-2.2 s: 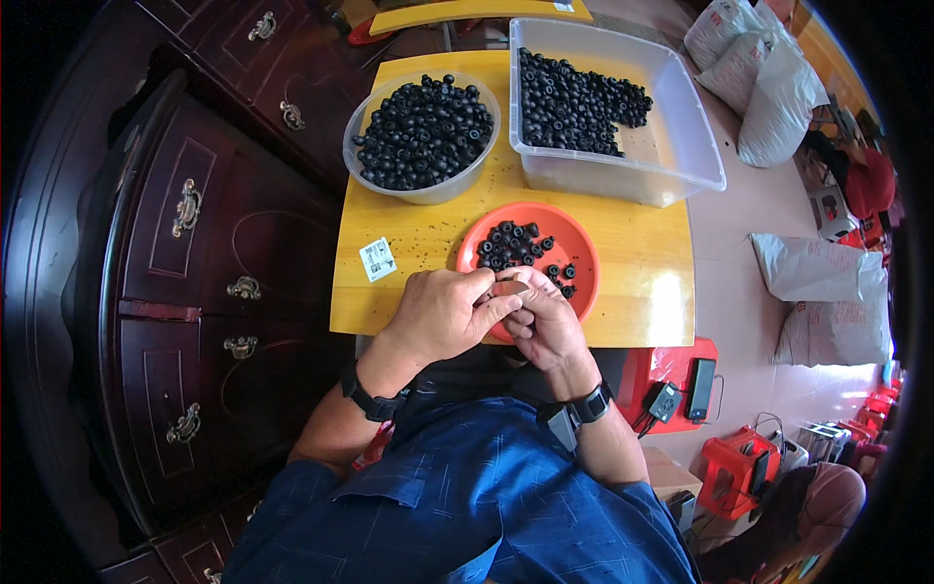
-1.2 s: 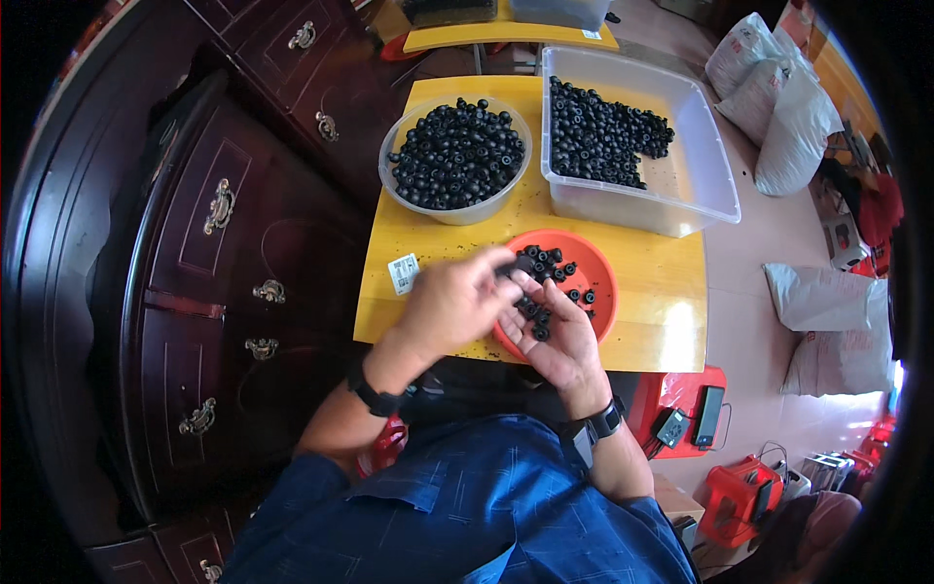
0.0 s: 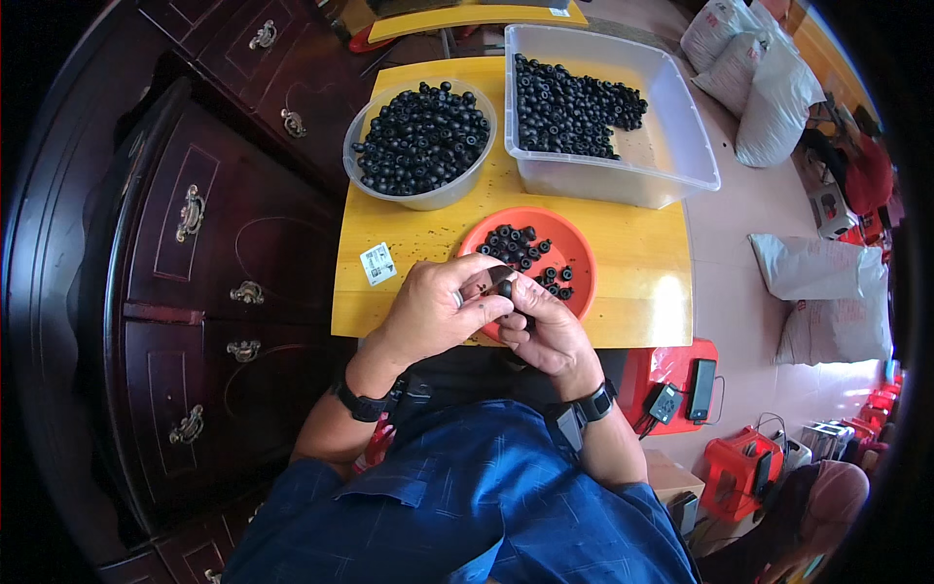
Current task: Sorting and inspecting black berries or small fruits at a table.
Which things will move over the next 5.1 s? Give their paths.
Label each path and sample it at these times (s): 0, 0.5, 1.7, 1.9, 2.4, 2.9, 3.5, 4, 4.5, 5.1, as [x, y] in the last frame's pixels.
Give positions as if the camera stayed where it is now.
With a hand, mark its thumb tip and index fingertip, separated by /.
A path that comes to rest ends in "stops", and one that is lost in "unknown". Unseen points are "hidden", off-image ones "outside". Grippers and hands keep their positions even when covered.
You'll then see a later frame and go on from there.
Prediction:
small dark-bladed knife: [492, 276] [470, 264] [495, 290] [498, 290] [501, 297] [496, 288] [401, 169] [513, 298] [497, 280] [499, 284]
small bunch of black round pieces: hidden hidden hidden hidden hidden hidden [524, 298] [521, 315] stops
left hand: [506, 302]/[504, 276] [494, 282]/[486, 287] [518, 320]/[474, 301] [512, 315]/[480, 296] [518, 315]/[478, 304] [506, 302]/[501, 275] [414, 192]/[397, 171] [505, 302]/[508, 283] [499, 298]/[509, 273] [514, 303]/[487, 289]
right hand: [517, 280]/[497, 281] [516, 289]/[497, 283] [513, 292]/[502, 285] [512, 292]/[502, 283] [516, 288]/[505, 284] [523, 280]/[510, 276] [536, 258]/[505, 253] [524, 271]/[489, 257] [520, 277]/[503, 275] [527, 270]/[509, 271]

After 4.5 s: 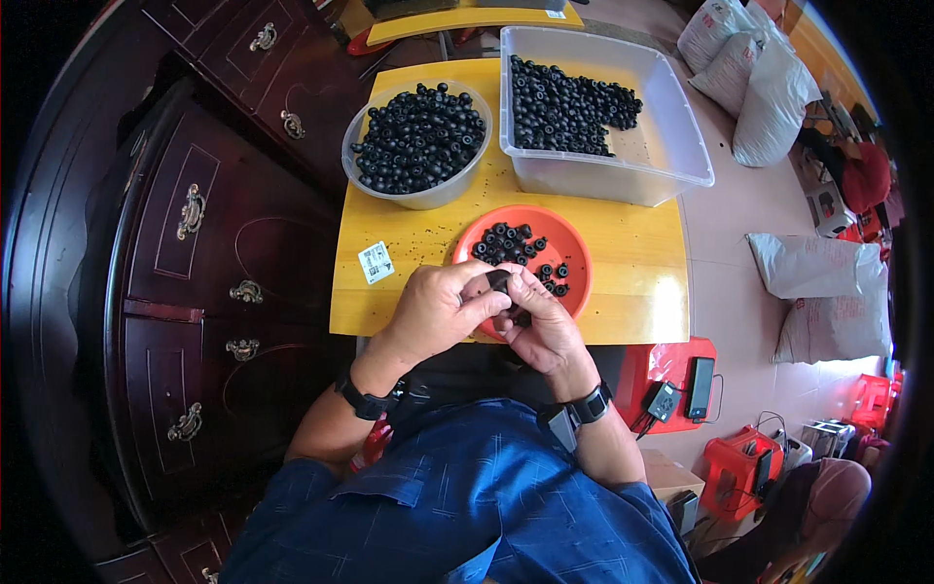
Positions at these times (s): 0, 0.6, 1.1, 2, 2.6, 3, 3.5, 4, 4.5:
small dark-bladed knife: [493, 277] [495, 281] [501, 282] [487, 278] [491, 275] [364, 125] [506, 290] [504, 281] [497, 274]
left hand: [495, 295]/[504, 271] [510, 299]/[483, 286] [514, 307]/[481, 287] [504, 296]/[490, 278] [494, 295]/[484, 285] [374, 143]/[354, 141] [505, 303]/[503, 277] [504, 293]/[502, 277] [506, 295]/[493, 280]
right hand: [516, 274]/[499, 273] [523, 267]/[505, 268] [515, 278]/[512, 277] [520, 268]/[515, 275] [508, 274]/[506, 284] [532, 266]/[507, 263] [520, 261]/[487, 255] [516, 276]/[501, 273] [530, 267]/[512, 273]

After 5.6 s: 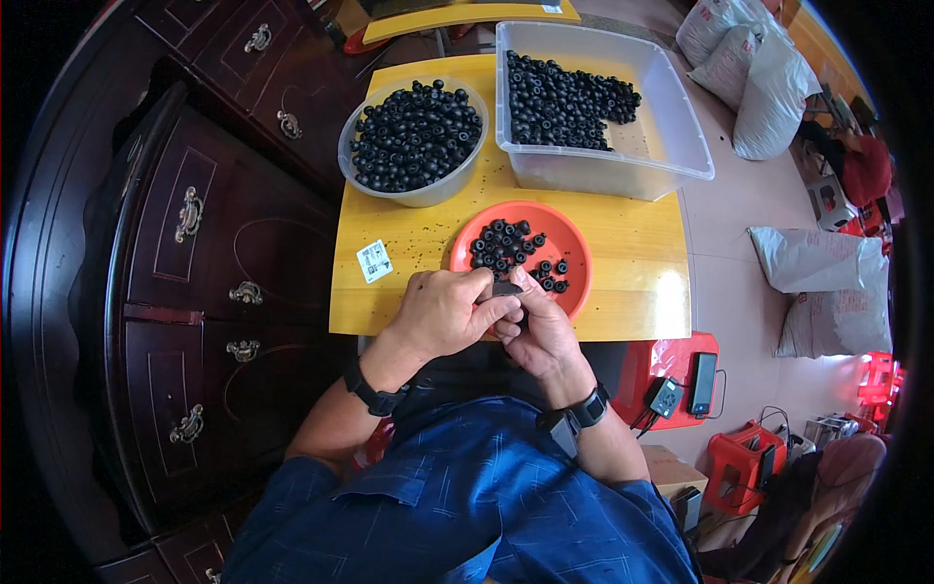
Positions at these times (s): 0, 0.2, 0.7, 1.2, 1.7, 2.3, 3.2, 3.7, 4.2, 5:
small dark-bladed knife: [504, 289] [490, 276] [436, 195] [515, 307] [502, 283] [487, 285] [499, 278] stops
black round piece: hidden hidden [518, 319] hidden hidden [508, 283] [512, 287] [512, 288] [511, 287] [504, 286]
left hand: [512, 304]/[483, 296] [512, 300]/[494, 286] [444, 211]/[428, 193] [514, 324]/[509, 300] [503, 299]/[503, 269] [510, 298]/[513, 269] [518, 307]/[486, 285] [522, 304]/[488, 288] [518, 301]/[487, 287] [508, 297]/[500, 273]
right hand: [517, 272]/[511, 278] [522, 264]/[515, 274] [526, 265]/[500, 271] [527, 256]/[492, 262] [511, 276]/[498, 273] [524, 271]/[504, 270] [528, 268]/[512, 267] [526, 271]/[515, 273] [523, 271]/[515, 273] [518, 270]/[506, 272]

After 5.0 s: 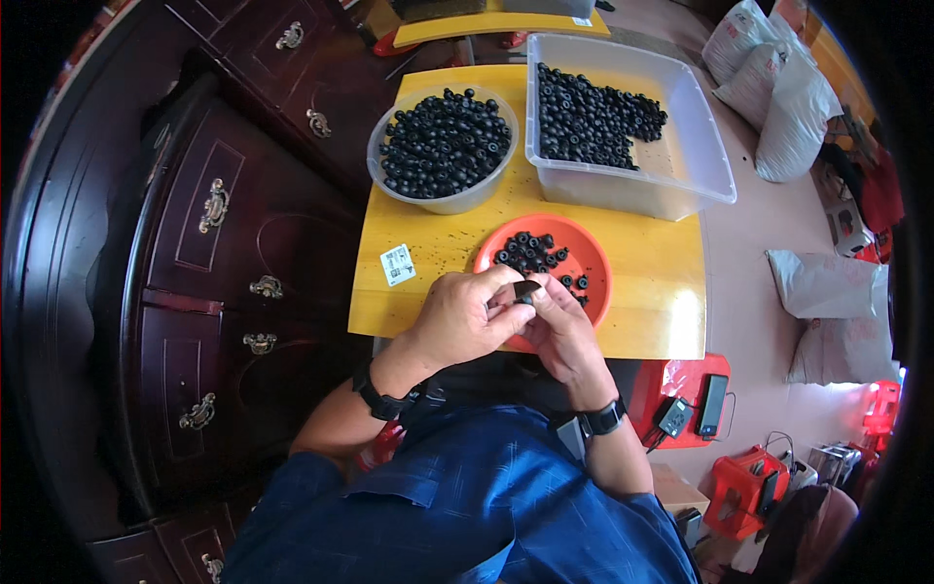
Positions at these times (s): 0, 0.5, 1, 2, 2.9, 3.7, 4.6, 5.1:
small dark-bladed knife: [521, 289] [397, 165] [482, 267] [484, 274] [487, 278] [495, 277] [500, 297] [496, 308]
handful of black round pieces: hidden [558, 296] [538, 296] hidden [595, 301] [558, 326] [539, 334] [542, 339]
left hand: [529, 309]/[523, 285] [413, 180]/[395, 171] [489, 286]/[476, 266] [487, 292]/[481, 275] [489, 297]/[481, 273] [505, 302]/[503, 270] [520, 308]/[525, 291] [519, 318]/[530, 299]
right hand: [540, 282]/[528, 284] [548, 305]/[560, 268] [527, 319]/[543, 279] [540, 313]/[545, 304] [597, 254]/[579, 262] [557, 293]/[529, 281] [543, 293]/[516, 285] [543, 294]/[520, 307]

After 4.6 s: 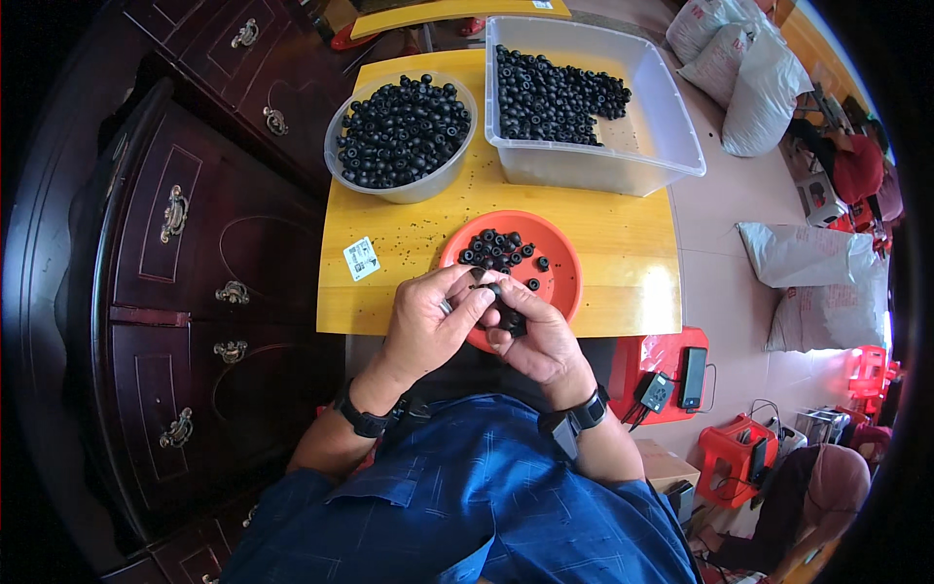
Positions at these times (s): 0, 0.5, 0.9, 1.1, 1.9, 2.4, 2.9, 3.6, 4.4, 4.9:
small dark-bladed knife: [467, 283] [464, 295] [490, 314] [485, 325] [499, 306] [505, 300] [491, 280] [499, 291] [467, 282] [471, 287]
handful of black round pieces: [511, 318] [514, 323] [522, 332] [530, 341] [529, 345] [531, 333] [521, 317] [513, 305] [520, 298] [528, 313]
black round piece: [493, 289] [497, 301] [504, 302] [509, 300] [505, 314] [502, 300] [499, 286] hidden hidden hidden
left hand: [489, 293]/[493, 276] [489, 304]/[498, 283] [501, 312]/[509, 285] [501, 311]/[506, 299] [513, 332]/[476, 316] [517, 317]/[481, 312] [494, 293]/[500, 268] [496, 303]/[494, 274] [501, 284]/[505, 270] [502, 291]/[508, 266]
right hand: [511, 277]/[483, 270] [512, 278]/[489, 293] [518, 284]/[494, 286] [523, 292]/[504, 286] [525, 300]/[507, 299] [526, 290]/[513, 287] [518, 271]/[505, 274] [519, 262]/[491, 258] [528, 268]/[506, 265] [519, 272]/[499, 273]

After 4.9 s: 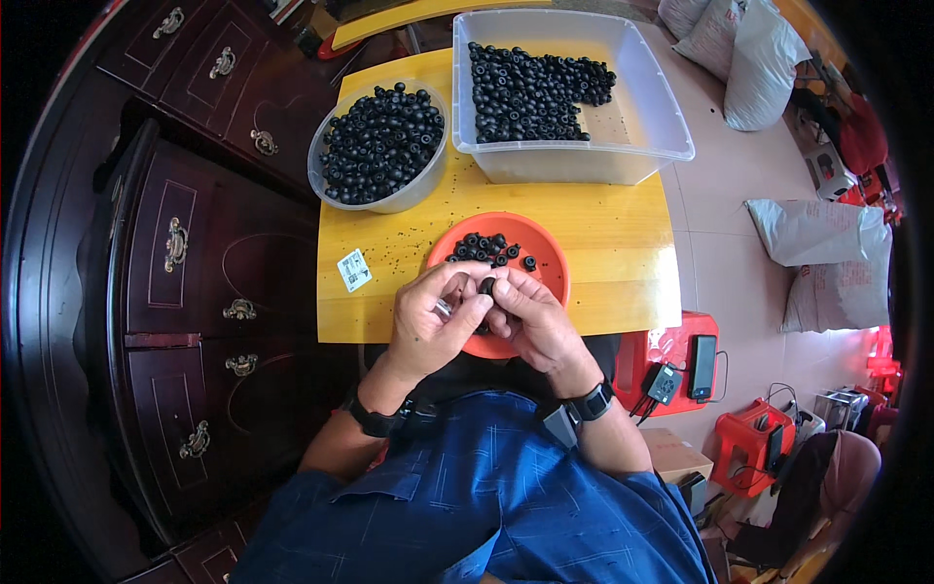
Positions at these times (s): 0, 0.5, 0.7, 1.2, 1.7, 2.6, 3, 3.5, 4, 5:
small dark-bladed knife: [452, 295] [457, 318] [457, 319] [485, 283] [501, 292] [481, 275] [492, 283] [440, 238] [497, 287] [477, 278]
handful of black round pieces: [512, 317] hidden hidden hidden hidden hidden hidden [506, 294] [511, 317] [519, 316]
black round piece: [487, 286] [495, 298] [497, 294] [503, 297] [503, 303] [501, 289] [498, 290] hidden hidden hidden
left hand: [484, 297]/[488, 273] [500, 310]/[501, 281] [496, 307]/[494, 286] [493, 310]/[475, 300] [516, 317]/[480, 304] [496, 300]/[478, 288] [494, 299]/[492, 275] [451, 254]/[442, 229] [489, 299]/[498, 278] [488, 300]/[464, 292]
right hand: [500, 276]/[481, 279] [511, 281]/[486, 290] [513, 280]/[491, 287] [519, 278]/[503, 285] [514, 285]/[505, 289] [514, 270]/[504, 280] [506, 269]/[496, 276] [506, 274]/[487, 259] [505, 290]/[481, 269] [515, 272]/[499, 276]

